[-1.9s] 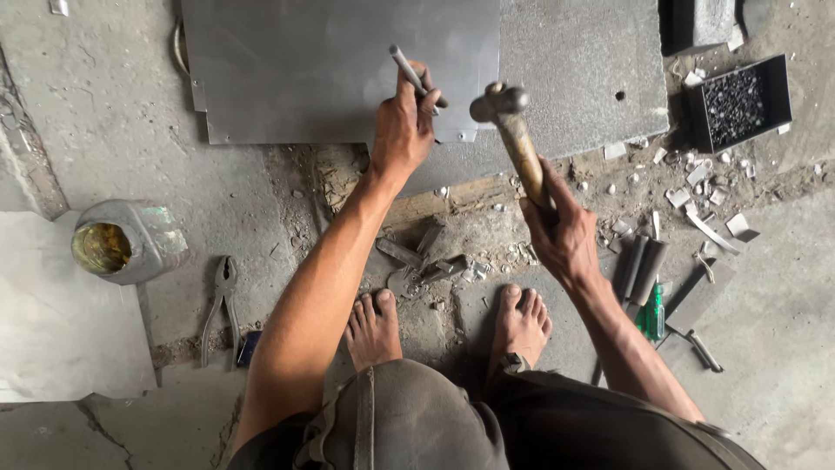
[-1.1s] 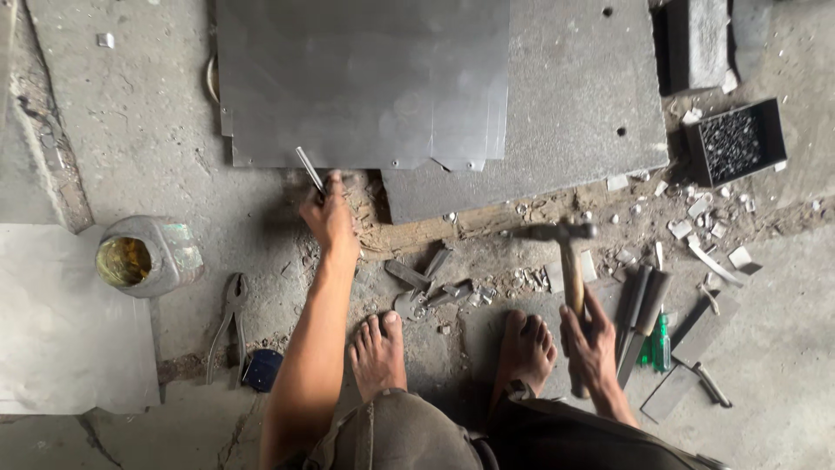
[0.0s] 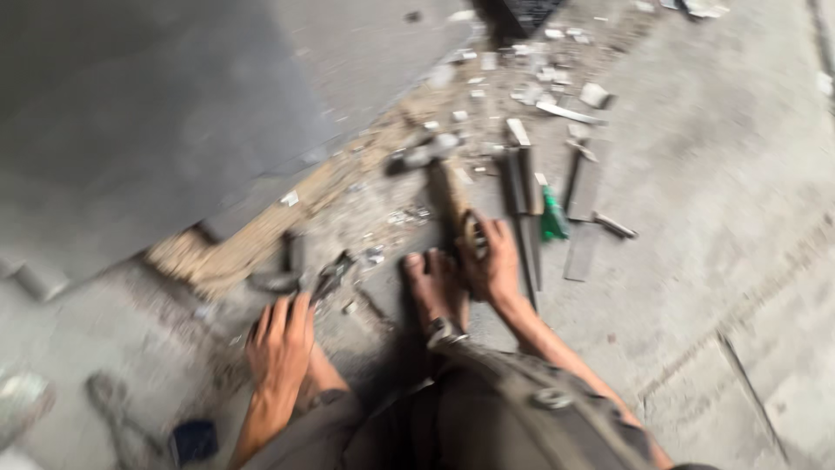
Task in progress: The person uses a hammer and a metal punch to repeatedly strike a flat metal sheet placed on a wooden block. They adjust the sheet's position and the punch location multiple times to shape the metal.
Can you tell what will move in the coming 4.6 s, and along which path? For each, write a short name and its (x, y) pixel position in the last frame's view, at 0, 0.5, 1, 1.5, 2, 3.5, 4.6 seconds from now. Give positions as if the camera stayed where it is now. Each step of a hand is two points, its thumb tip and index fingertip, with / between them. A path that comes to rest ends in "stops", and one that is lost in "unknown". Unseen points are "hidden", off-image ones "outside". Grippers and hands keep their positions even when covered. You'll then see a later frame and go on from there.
ball-peen hammer with wooden handle: (450, 198) (440, 210) (440, 210) (440, 210) (446, 216) (462, 166) (450, 178)
long pointed steel punch: (249, 278) (319, 300) (282, 314) stops
notched grey metal sheet: (137, 117) (137, 117) (137, 117) (137, 117) (137, 117) (155, 185) (118, 175)
short dark steel punch: hidden (547, 293) (575, 294) (390, 211) (265, 124) (227, 47) (357, 160)
left hand: (311, 309)/(304, 293) (303, 320)/(307, 300) (234, 295)/(237, 270) (389, 218)/(391, 214) (265, 121)/(274, 116) (228, 44)/(222, 34) (356, 156)/(361, 154)
right hand: (462, 241)/(472, 212) (545, 283)/(552, 268) (558, 277)/(556, 284) (404, 226)/(404, 220) (439, 268)/(444, 227) (457, 208)/(468, 177) (451, 212)/(453, 203)

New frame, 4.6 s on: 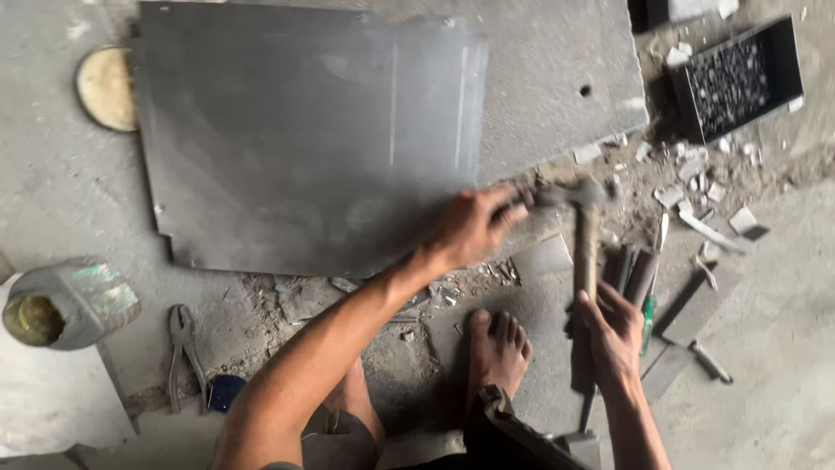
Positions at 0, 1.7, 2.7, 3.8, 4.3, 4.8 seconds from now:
ball-peen hammer with wooden handle: (586, 255) hidden (631, 281) stops
notched grey metal sheet: (311, 141) outside outside stops
notched grey metal sheet: (55, 389) (55, 389) outside (327, 151) stops
short dark steel punch: (511, 205) hidden (523, 251) stops
left hand: (522, 211)/(521, 204) outside outside (408, 251)/(413, 242) (380, 312)/(389, 300) (395, 317)/(393, 311)

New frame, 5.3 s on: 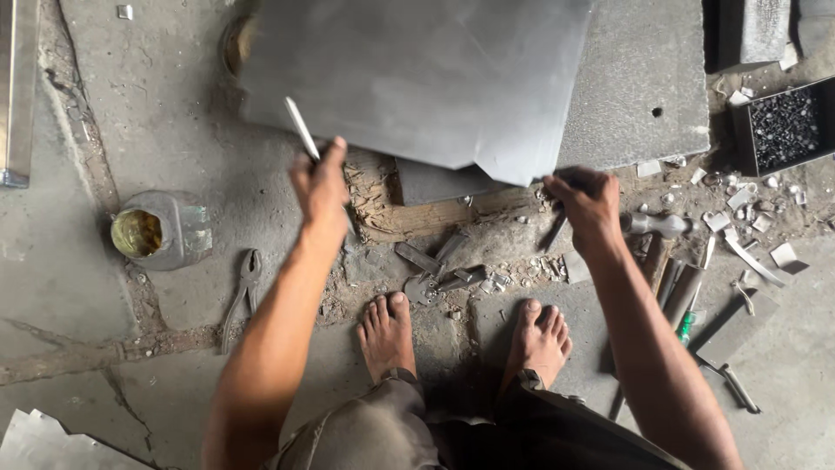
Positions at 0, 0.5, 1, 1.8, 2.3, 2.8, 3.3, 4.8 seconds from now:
ball-peen hammer with wooden handle: (656, 261) (656, 261) (656, 261) (675, 292) (639, 235) (653, 233) (578, 207) (543, 188)
long pointed steel punch: (313, 150) (289, 125) (385, 135) (503, 160) (479, 160) (486, 151) (483, 159) (438, 108)
notched grey metal sheet: (417, 72) (371, 49) (347, 58) (342, 86) stops
left hand: (339, 144)/(331, 154) (307, 113)/(310, 111) (400, 121)/(373, 101) (497, 145)/(508, 139) (475, 143)/(484, 136) (473, 146)/(486, 128) (473, 135)/(489, 108) (468, 100)/(460, 81)
right hand: (546, 177)/(545, 176) (499, 142)/(504, 142) (576, 209)/(582, 195) (657, 354)/(695, 317) (644, 337)/(684, 276) (632, 322)/(667, 263) (615, 307)/(632, 246) (558, 252)/(568, 212)

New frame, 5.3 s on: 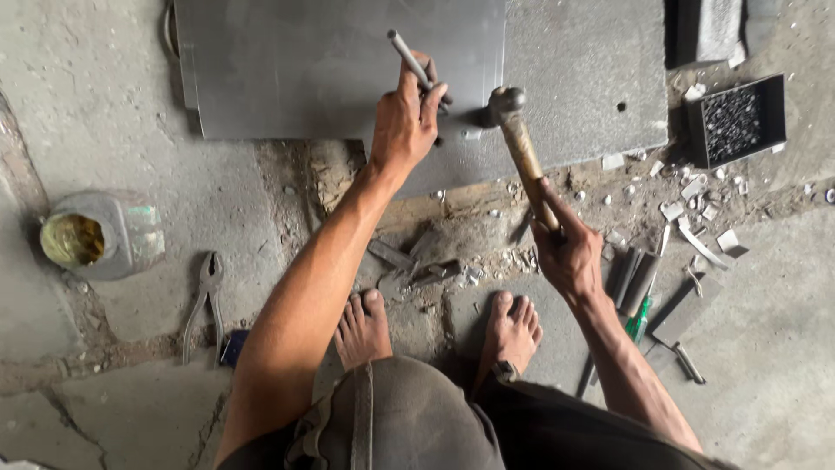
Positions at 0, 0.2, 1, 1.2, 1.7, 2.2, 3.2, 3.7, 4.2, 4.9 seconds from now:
ball-peen hammer with wooden handle: (526, 159) (511, 173) (455, 158) (502, 193) (534, 218) (529, 214) (534, 213) (552, 231) (565, 171) (558, 201)
long pointed steel punch: (419, 70) (414, 74) (275, 132) (268, 151) (315, 151) (301, 154) (346, 126) (378, 117) (459, 130) (406, 127)
notched grey metal sheet: (339, 59) (339, 59) (339, 59) (334, 57) (407, 55) (403, 63) (406, 55) stops
left hand: (439, 88)/(432, 69) (435, 87)/(429, 69) (310, 133)/(304, 132) (287, 134)/(294, 153) (346, 146)/(334, 157) (336, 142)/(334, 148) (355, 122)/(352, 112) (398, 117)/(388, 105) (455, 127)/(464, 121) (431, 128)/(429, 116)
right hand: (541, 228)/(549, 192) (533, 237)/(538, 201) (486, 220)/(485, 182) (514, 251)/(521, 213) (534, 276)/(552, 239) (532, 275)/(549, 238) (536, 281)/(556, 239) (562, 305)/(580, 259) (609, 282)/(628, 228) (574, 285)/(594, 230)

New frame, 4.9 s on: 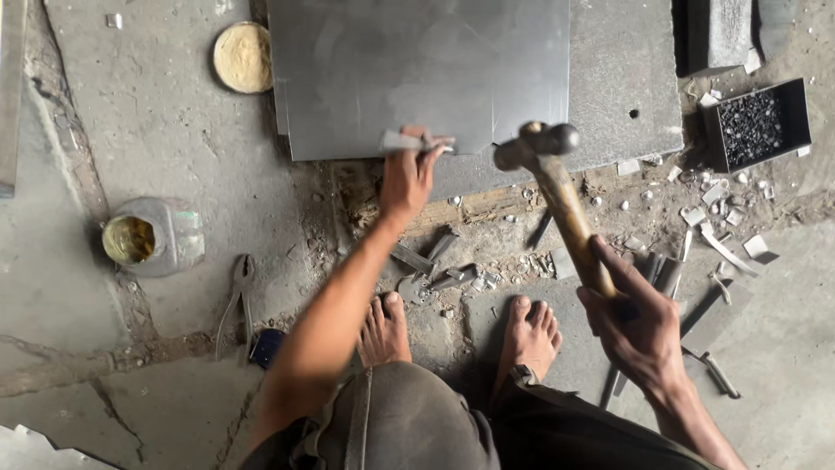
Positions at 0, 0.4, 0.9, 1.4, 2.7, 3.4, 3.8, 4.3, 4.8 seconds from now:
ball-peen hammer with wooden handle: (568, 211) (612, 227) (514, 191) (525, 213) (541, 236) (544, 235) (558, 248) (564, 175) (550, 201)
long pointed steel punch: (417, 142) (532, 135) (422, 123) (418, 133) (401, 145) (388, 132) (391, 132) (465, 141) (462, 151)
notched grey metal sheet: (420, 68) (415, 77) (421, 85) (421, 85) (497, 70) (495, 62) stops
left hand: (442, 142)/(440, 131) (491, 153)/(491, 148) (436, 128)/(427, 115) (441, 132)/(432, 119) (422, 155)/(419, 161) (406, 135)/(391, 118) (413, 138)/(406, 124) (456, 141)/(474, 134) (458, 140)/(471, 127)
right hand: (586, 296)/(604, 241) (609, 306)/(636, 258) (535, 259)/(539, 221) (536, 266)/(546, 233) (544, 296)/(560, 263) (548, 299)/(566, 260) (567, 318)/(584, 274) (610, 277)/(617, 236) (590, 288)/(601, 234)

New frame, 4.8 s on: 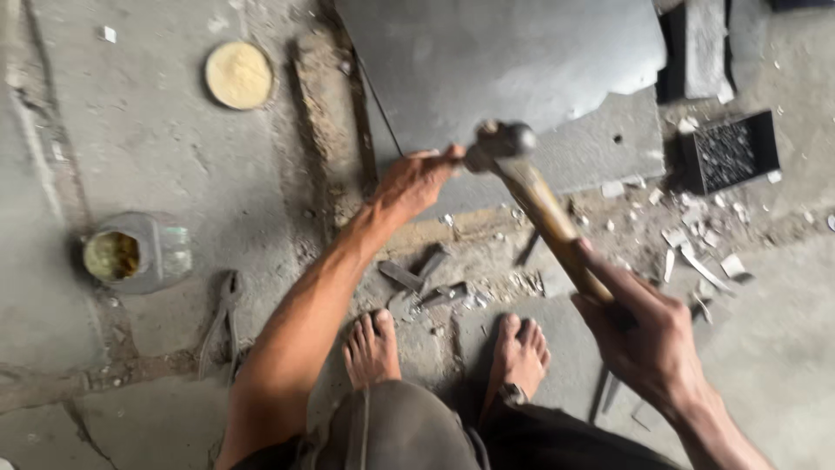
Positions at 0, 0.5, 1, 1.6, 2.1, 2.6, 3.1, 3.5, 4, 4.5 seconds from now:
ball-peen hammer with wooden handle: (544, 211) (593, 256) (486, 221) (495, 201) (516, 218) (515, 239) (519, 238) (520, 237) (506, 189) (548, 218)
long pointed steel punch: (457, 161) (464, 189) (369, 148) (371, 154) (346, 66) (335, 104) (351, 154) (359, 162) (360, 155) (378, 154)
notched grey metal sheet: (498, 59) (507, 76) (490, 78) (490, 78) (493, 57) (396, 45) (383, 77) (387, 88) (390, 86) (383, 93)
left hand: (453, 150)/(466, 138) (475, 184)/(485, 182) (389, 147)/(388, 145) (391, 150)/(385, 140) (359, 74)/(356, 79) (357, 90)/(360, 107) (381, 159)/(372, 174) (391, 168)/(361, 178) (385, 162)/(370, 184) (392, 149)/(380, 142)
right hand: (583, 298)/(593, 245) (599, 337)/(622, 287) (506, 275)/(513, 234) (511, 248)/(513, 218) (531, 278)/(540, 243) (525, 295)/(539, 258) (529, 296)/(542, 259) (531, 295)/(543, 256) (522, 245)/(530, 205) (552, 283)/(571, 239)

